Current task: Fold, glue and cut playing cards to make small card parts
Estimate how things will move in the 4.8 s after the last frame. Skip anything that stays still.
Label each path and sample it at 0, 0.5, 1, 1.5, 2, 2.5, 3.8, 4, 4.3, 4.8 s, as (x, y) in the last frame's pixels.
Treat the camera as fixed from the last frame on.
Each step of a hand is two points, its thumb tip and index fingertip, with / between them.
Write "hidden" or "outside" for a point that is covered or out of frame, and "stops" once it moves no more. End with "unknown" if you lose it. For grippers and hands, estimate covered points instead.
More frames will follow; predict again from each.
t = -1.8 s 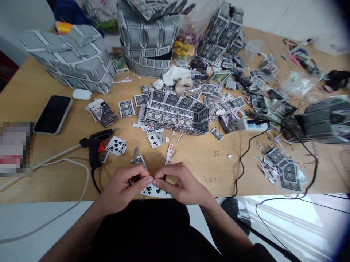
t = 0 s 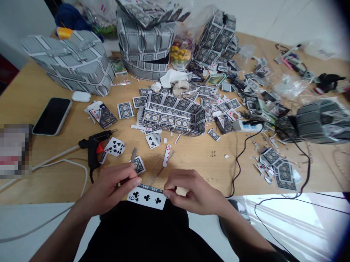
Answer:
six of clubs playing card: (147, 197) (164, 175) (163, 165) (172, 159) (163, 154) (158, 159) (157, 159) (158, 161) (156, 161) (161, 161)
black-handled scissors: (133, 157) (133, 157) (129, 173) (130, 177) (132, 176) (139, 170) (133, 160) (132, 159) (130, 158) (133, 161)
left hand: (137, 177)/(131, 189) (135, 170)/(126, 183) (129, 182)/(122, 185) (129, 184)/(125, 181) (141, 186)/(140, 176) (150, 175)/(146, 162) (145, 165)/(140, 157) (144, 164)/(139, 156) (144, 162)/(137, 155) (141, 169)/(135, 159)
right hand: (167, 194)/(170, 202) (159, 180)/(155, 177) (166, 163)/(157, 168) (172, 149)/(163, 156) (168, 156)/(160, 155) (163, 163)/(152, 160) (150, 162)/(150, 164) (146, 166)/(148, 165) (151, 168)/(151, 165) (162, 158)/(166, 150)

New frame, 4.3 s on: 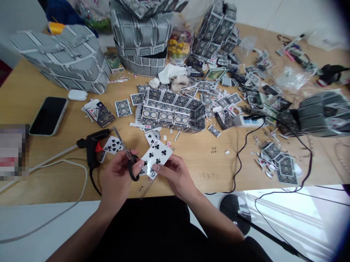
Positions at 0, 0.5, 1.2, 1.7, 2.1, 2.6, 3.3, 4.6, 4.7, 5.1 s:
six of clubs playing card: (156, 159) (160, 159) (157, 164) (153, 164) (153, 161) (152, 160) (149, 166) (144, 174) stops
black-handled scissors: (130, 156) (132, 160) (132, 165) (138, 154) stops
left hand: (143, 161)/(136, 153) (141, 167)/(135, 157) (128, 170)/(130, 161) (146, 169)/(148, 158) (141, 165)/(149, 155) (138, 162)/(148, 158) (140, 165)/(145, 164) (140, 171)/(140, 175) (140, 172)/(138, 177) (131, 165)/(137, 170)
right hand: (151, 167)/(151, 163) (161, 156)/(166, 147) (155, 162)/(159, 153) (153, 165)/(158, 154) (154, 164)/(156, 157) (154, 162)/(154, 159) (154, 167)/(151, 166) (145, 176)/(151, 176) (146, 176)/(151, 177) (149, 173)/(155, 174)

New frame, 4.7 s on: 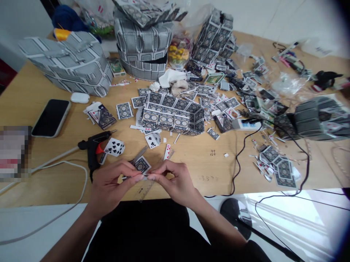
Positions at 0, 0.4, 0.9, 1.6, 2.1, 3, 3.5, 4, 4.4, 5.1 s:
six of clubs playing card: (144, 176) (143, 176) (152, 168) (162, 151) (158, 167) (169, 153) (170, 146) (170, 147) (170, 145) (171, 143)
black-handled scissors: (137, 158) (137, 158) (137, 158) (133, 162) (130, 166) (141, 170) (142, 176) (148, 174) stops
left hand: (141, 174)/(139, 179) (132, 167)/(138, 171) (143, 171)/(144, 165) (133, 168)/(129, 170) (125, 171)/(124, 168) (142, 177)/(147, 167) (145, 185)/(142, 174) (150, 182)/(148, 172) (150, 183)/(149, 175) (151, 185)/(150, 177)
right hand: (146, 178)/(152, 179) (149, 175)/(155, 176) (154, 165)/(160, 157) (154, 160)/(157, 157) (163, 158)/(160, 158) (168, 146)/(166, 145) (161, 153)/(165, 149) (163, 154)/(165, 148) stops

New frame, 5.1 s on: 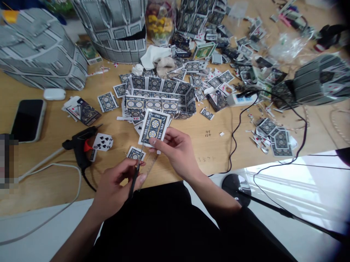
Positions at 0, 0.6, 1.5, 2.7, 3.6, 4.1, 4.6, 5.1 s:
right hand: (147, 141)/(152, 137) (142, 144)/(148, 140) (141, 146)/(150, 139) (139, 147)/(149, 142) (141, 147)/(151, 143) (141, 147)/(151, 144) (144, 142)/(151, 144) (143, 143)/(151, 148)

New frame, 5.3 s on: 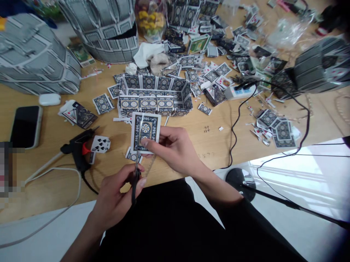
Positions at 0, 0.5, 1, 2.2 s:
six of clubs playing card: (146, 133) (147, 134) (143, 137) (142, 140)
right hand: (136, 144)/(147, 149) (139, 144)/(147, 150) (136, 150)/(144, 153) (134, 150)/(146, 158)

